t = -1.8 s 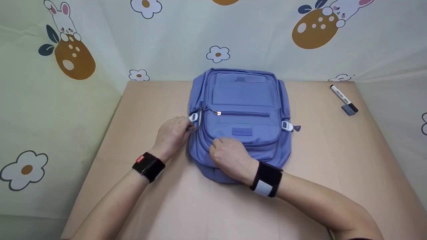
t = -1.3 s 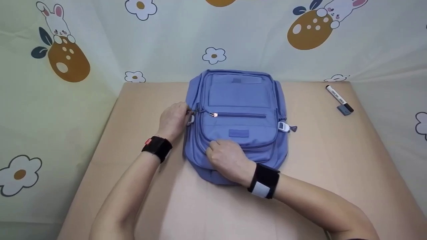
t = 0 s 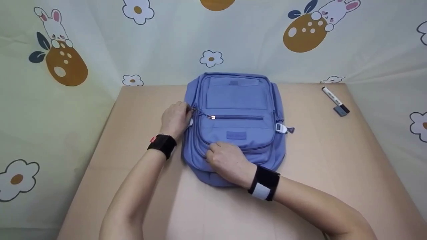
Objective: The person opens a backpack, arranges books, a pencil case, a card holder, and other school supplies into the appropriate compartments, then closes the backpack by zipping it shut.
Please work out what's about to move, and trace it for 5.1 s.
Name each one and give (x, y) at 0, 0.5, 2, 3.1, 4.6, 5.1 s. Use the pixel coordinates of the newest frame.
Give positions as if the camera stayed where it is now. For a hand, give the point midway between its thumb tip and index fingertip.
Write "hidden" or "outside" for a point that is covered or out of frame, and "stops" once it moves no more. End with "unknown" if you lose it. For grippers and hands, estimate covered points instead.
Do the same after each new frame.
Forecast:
left hand: (187, 111) (195, 110) (191, 130) (191, 136) (202, 151) (225, 156)
right hand: (208, 159) (216, 148) (214, 148) (245, 151) (268, 144) (267, 145)

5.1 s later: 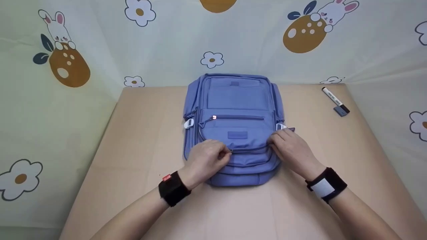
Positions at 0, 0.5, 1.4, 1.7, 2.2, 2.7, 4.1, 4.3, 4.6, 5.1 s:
left hand: (226, 156) (233, 157) (251, 156) (244, 157) (212, 147) (210, 148) (243, 150) (242, 149) (242, 150) (242, 152)
right hand: (268, 144) (270, 143) (272, 138) (272, 138) (273, 138) (254, 155) (276, 145) (278, 144) (279, 134) (274, 114)

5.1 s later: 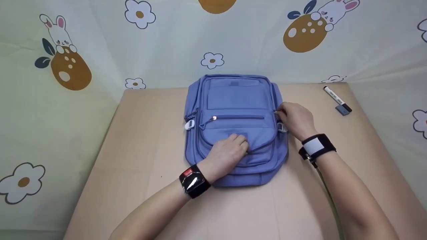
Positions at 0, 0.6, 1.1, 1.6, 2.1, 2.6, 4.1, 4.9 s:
small blue-grey eraser: (342, 110) (342, 110) (342, 110) (342, 110) (340, 109) (339, 109) (241, 131) (234, 130)
left hand: (244, 153) (228, 147) (219, 147) (218, 144) (219, 121) (219, 110) (218, 100) (217, 102)
right hand: (275, 114) (290, 119) (335, 115) (341, 117) (340, 119) (339, 119) (244, 135) (244, 138)

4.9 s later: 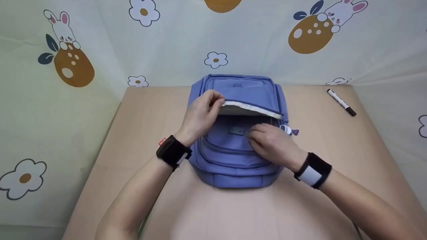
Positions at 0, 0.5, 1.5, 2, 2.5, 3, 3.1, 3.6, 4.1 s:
white marker with black cap: (342, 103) (342, 103) (338, 104) (333, 104) (296, 117) (243, 122) stops
right hand: (246, 139) (319, 118) (345, 120) (342, 118) (310, 122) (258, 127) (256, 125) (256, 124) (276, 122)

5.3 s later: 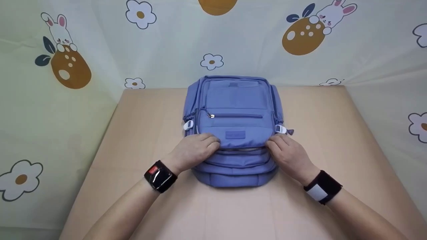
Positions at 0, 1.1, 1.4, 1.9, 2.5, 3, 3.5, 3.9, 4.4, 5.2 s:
left hand: (212, 146) (244, 151) (243, 151) (245, 151) (245, 150) (247, 151) (250, 152) (250, 150) (250, 149) (228, 151)
right hand: (267, 145) (271, 139) (277, 117) (271, 116) (276, 120) (279, 133) (277, 132) (278, 134) (275, 148) (275, 148)

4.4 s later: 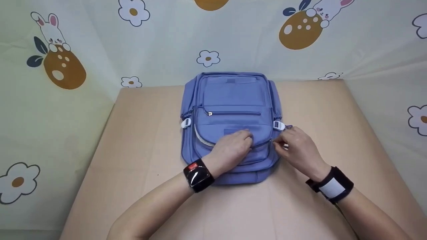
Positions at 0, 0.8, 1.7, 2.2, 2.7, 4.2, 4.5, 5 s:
left hand: (248, 146) (226, 148) (228, 145) (215, 146) (211, 146) (209, 147) (209, 147) (218, 159)
right hand: (273, 144) (273, 144) (249, 156) (252, 156) (250, 157) (247, 148) stops

